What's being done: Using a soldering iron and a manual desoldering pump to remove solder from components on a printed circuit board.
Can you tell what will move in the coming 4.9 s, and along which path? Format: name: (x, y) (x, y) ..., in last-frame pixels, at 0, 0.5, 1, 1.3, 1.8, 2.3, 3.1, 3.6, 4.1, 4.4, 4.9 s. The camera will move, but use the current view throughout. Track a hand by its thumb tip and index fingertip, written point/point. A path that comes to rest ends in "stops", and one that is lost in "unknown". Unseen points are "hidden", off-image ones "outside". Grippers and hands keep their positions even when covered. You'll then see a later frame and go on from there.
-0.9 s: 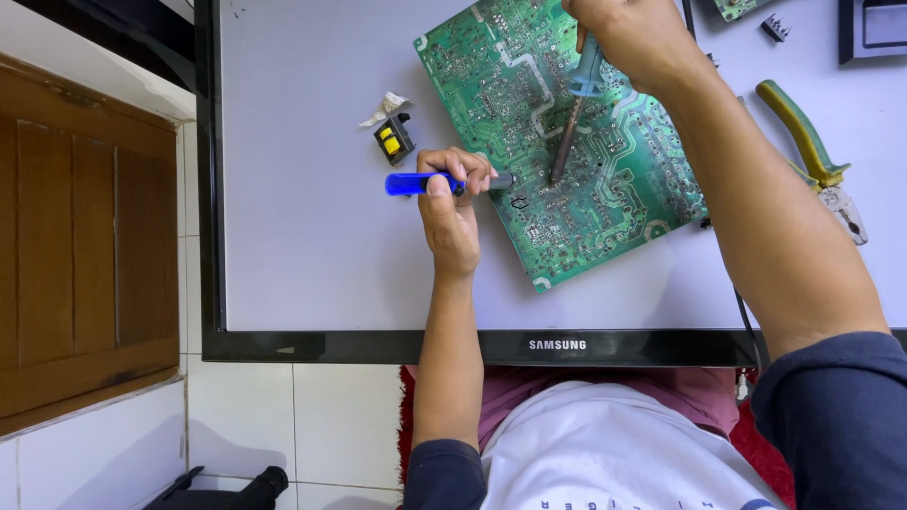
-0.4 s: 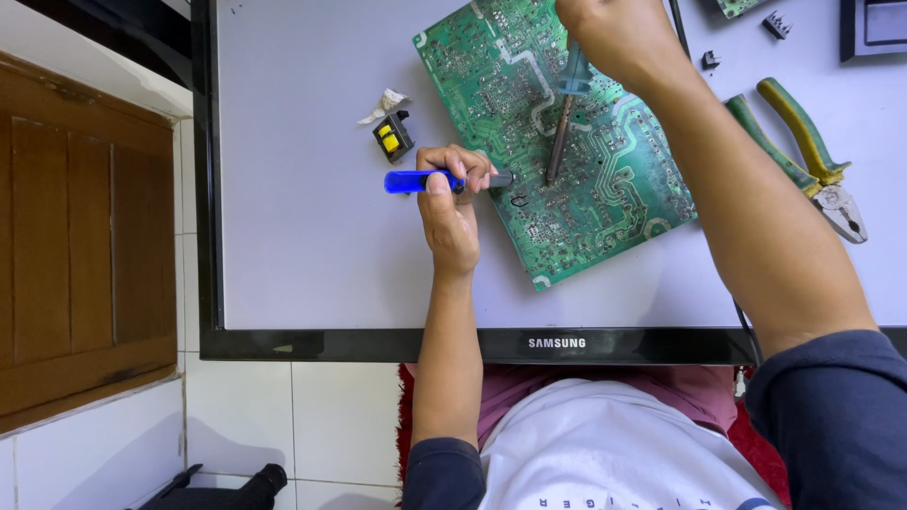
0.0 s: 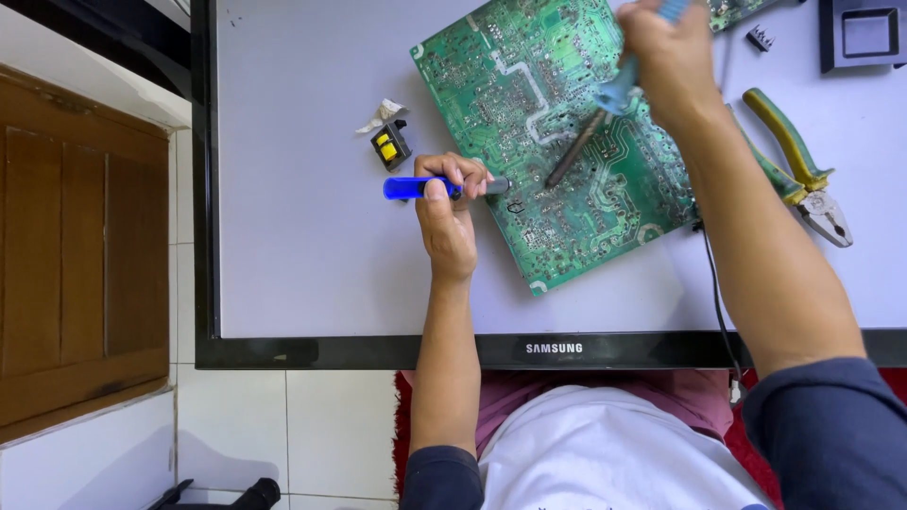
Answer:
light blue soldering iron: (619, 88) (649, 125) (630, 215) (644, 139) (680, 147) (697, 165) (681, 157) (650, 205) (642, 152) (639, 261) (684, 148)
blue desoldering pump: (444, 187) (446, 187) (457, 186) (442, 192) (476, 188) (506, 176) (478, 193) (473, 180) (480, 183) (465, 185) (460, 186)
left hand: (434, 182)/(458, 184) (435, 181)/(459, 184) (445, 180)/(472, 183) (429, 186)/(450, 188) (467, 179)/(487, 186) (514, 182)/(524, 176) (451, 227)/(497, 206) (472, 174)/(493, 174) (485, 179)/(501, 182) (455, 181)/(484, 181) (452, 182)/(476, 182)
right hand: (629, 16)/(647, 5) (678, 49)/(690, 54) (638, 180)/(655, 225) (664, 74)/(659, 131) (697, 82)/(693, 112) (723, 101)/(700, 127) (720, 98)/(696, 134) (669, 165)/(673, 206) (632, 114)/(647, 156) (623, 261)/(643, 276) (710, 81)/(689, 118)

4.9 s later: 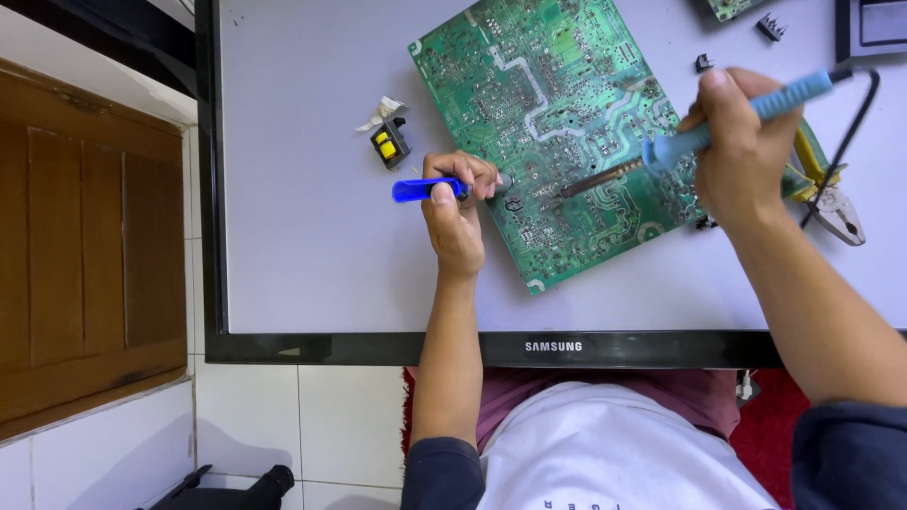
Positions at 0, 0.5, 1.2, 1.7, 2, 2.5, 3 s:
light blue soldering iron: (685, 143) (636, 86) (514, 232) (675, 135) (679, 194) (646, 234) (690, 205)
blue desoldering pump: (451, 187) (445, 186) (431, 187) stops
right hand: (710, 74)/(689, 112) (633, 18)/(647, 45) (517, 213)/(513, 223) (700, 70)/(690, 103) (722, 143)/(694, 177) (693, 201)/(675, 243) (748, 165)/(718, 197)

